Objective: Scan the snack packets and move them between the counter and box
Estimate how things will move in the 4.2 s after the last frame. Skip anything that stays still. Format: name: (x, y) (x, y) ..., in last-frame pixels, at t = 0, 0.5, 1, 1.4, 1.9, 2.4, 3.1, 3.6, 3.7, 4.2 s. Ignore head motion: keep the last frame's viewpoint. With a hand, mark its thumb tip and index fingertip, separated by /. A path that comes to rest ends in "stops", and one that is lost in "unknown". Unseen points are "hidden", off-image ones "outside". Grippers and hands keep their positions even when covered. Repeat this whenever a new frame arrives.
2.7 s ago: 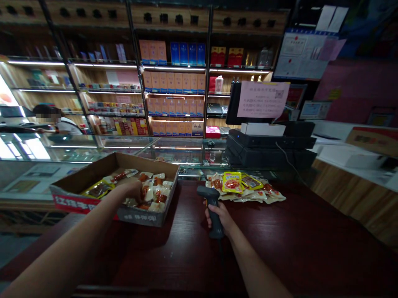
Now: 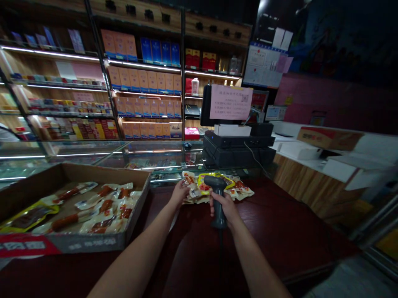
gray handheld barcode scanner: (218, 199) (234, 200) (225, 202) (193, 211) (189, 216) (190, 216) (191, 215) stops
white sausage snack packet: (190, 184) (205, 184) (202, 182) (192, 185) stops
white sausage snack packet: hidden hidden hidden hidden (103, 216) (119, 179) (157, 201) stops
left hand: (191, 187)/(188, 180) (205, 185)/(200, 178) (204, 184)/(201, 181) (161, 183)/(160, 181) (125, 193)/(121, 193) (132, 169)/(132, 172) (162, 203)/(159, 197) stops
right hand: (210, 192)/(211, 196) (228, 193)/(226, 195) (219, 194)/(218, 196) (188, 203)/(188, 205) (184, 210)/(182, 210) (185, 211)/(181, 210) (187, 211)/(184, 209) (187, 210)/(185, 210) (187, 211)/(185, 210) (189, 206)/(189, 207)

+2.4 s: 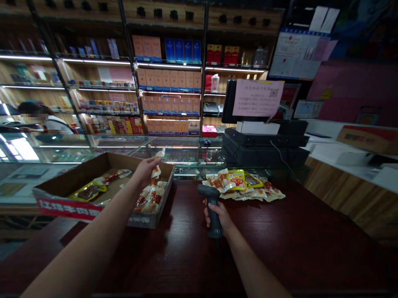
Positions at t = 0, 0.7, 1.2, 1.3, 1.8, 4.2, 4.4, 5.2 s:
white sausage snack packet: (156, 166) (183, 191) (184, 191) (184, 191) (184, 193) (217, 181) stops
white sausage snack packet: (153, 181) (153, 181) (153, 181) (153, 181) (153, 181) (153, 168) (159, 160) (178, 186)
left hand: (162, 160)/(161, 163) (185, 194)/(182, 188) (186, 195)/(183, 188) (186, 195)/(183, 188) (187, 195)/(183, 189) (157, 171)/(153, 170) (163, 159)/(161, 161) (183, 188)/(179, 184)
right hand: (208, 203)/(204, 202) (211, 203)/(207, 202) (211, 203)/(208, 202) (211, 203)/(208, 203) (212, 199)/(211, 200) (205, 203)/(201, 202) (205, 203)/(201, 202) (199, 206)/(202, 209)

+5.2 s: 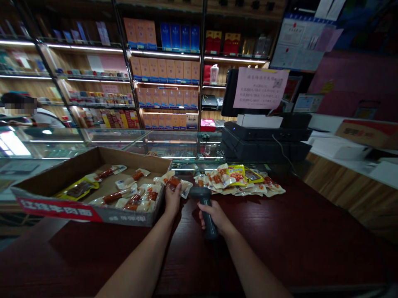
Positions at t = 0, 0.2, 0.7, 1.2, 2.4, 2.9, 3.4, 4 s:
gray handheld barcode scanner: (206, 210) (207, 212) (206, 213) (216, 203) (212, 202) (207, 209) (206, 209) (210, 205)
white sausage snack packet: hidden hidden hidden hidden hidden (146, 195) (149, 170) (183, 185)
right hand: (198, 204)/(201, 207) (197, 205)/(201, 209) (198, 205)/(200, 212) (209, 195)/(209, 199) (205, 195)/(205, 196) (201, 202)/(198, 202) (202, 203)/(198, 202) (208, 201)/(202, 199)

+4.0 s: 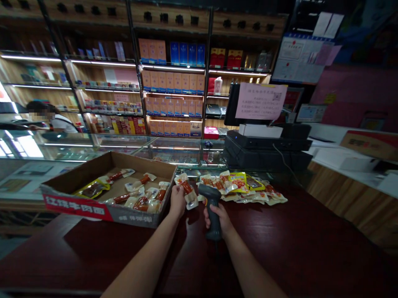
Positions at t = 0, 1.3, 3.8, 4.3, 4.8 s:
gray handheld barcode scanner: (213, 209) (211, 219) (216, 208) (217, 207) (211, 212)
white sausage snack packet: (146, 179) (146, 179) (148, 173) (180, 182) (175, 188)
left hand: (182, 184)/(182, 186) (179, 189)/(179, 190) (147, 169)/(143, 169) (188, 185)/(185, 182) (182, 188)/(182, 186)
right hand: (210, 205)/(205, 203) (201, 211)/(202, 214) (213, 202)/(208, 202) (214, 203)/(208, 202) (206, 207)/(204, 206)

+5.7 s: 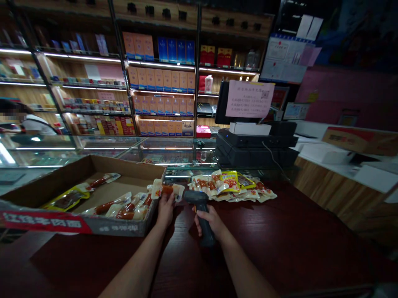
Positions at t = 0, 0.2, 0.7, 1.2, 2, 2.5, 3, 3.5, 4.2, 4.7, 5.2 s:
gray handheld barcode scanner: (203, 215) (209, 211) (252, 202) (244, 206) (202, 210) (201, 213) (201, 213) (202, 212) (201, 213) (200, 212) (239, 198)
white sausage snack packet: (167, 191) (175, 186) (206, 180) (209, 182) hidden hidden hidden hidden hidden hidden hidden
white sausage snack packet: (126, 211) (126, 211) (126, 211) (126, 211) (129, 206) (130, 203) (138, 168) (173, 202) (172, 202) (173, 202) (206, 182)
left hand: (175, 193)/(174, 191) (181, 191)/(181, 189) (213, 182)/(210, 185) (207, 182)/(203, 182) (133, 208)/(132, 200) (138, 195)/(136, 193) (140, 161)/(138, 163) (177, 204)/(171, 194) (175, 204)/(171, 195) (176, 203)/(171, 195) (209, 182)/(204, 178)
right hand: (197, 210)/(194, 209) (203, 203)/(201, 204) (245, 194)/(242, 196) (238, 198)/(235, 198) (196, 203)/(194, 203) (196, 208)/(192, 207) (196, 208)/(192, 206) (198, 206)/(194, 205) (195, 207)/(194, 207) (195, 205)/(193, 205) (232, 188)/(232, 193)

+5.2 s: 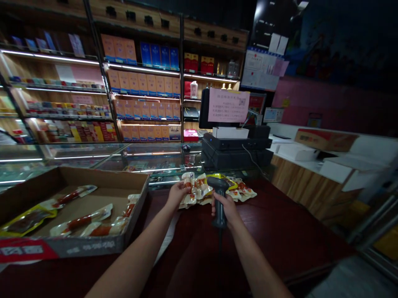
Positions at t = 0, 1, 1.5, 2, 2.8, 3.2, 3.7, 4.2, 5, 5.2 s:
gray handheld barcode scanner: (219, 200) (193, 210) (184, 215) (187, 215) (184, 217) (184, 217) (185, 216) (223, 202) (215, 210) (197, 212)
white sausage snack packet: (80, 223) (80, 223) (80, 221) (115, 178) (154, 209) (154, 208) (156, 208) (191, 180) (191, 184) (191, 184)
left hand: (192, 187)/(188, 184) (149, 185)/(144, 183) (105, 205)/(97, 204) (127, 182)/(123, 180) (155, 213)/(153, 208) (156, 213)/(153, 208) (159, 211)/(153, 206) (194, 181)/(189, 178) (189, 182)/(185, 182) (152, 190)/(148, 190)
right hand: (212, 192)/(213, 197) (186, 201)/(187, 206) (179, 209)/(177, 211) (182, 209)/(179, 209) (176, 212)/(178, 212) (176, 212)/(178, 213) (178, 209)/(179, 211) (215, 193)/(216, 197) (208, 200)/(207, 202) (189, 203)/(190, 207)

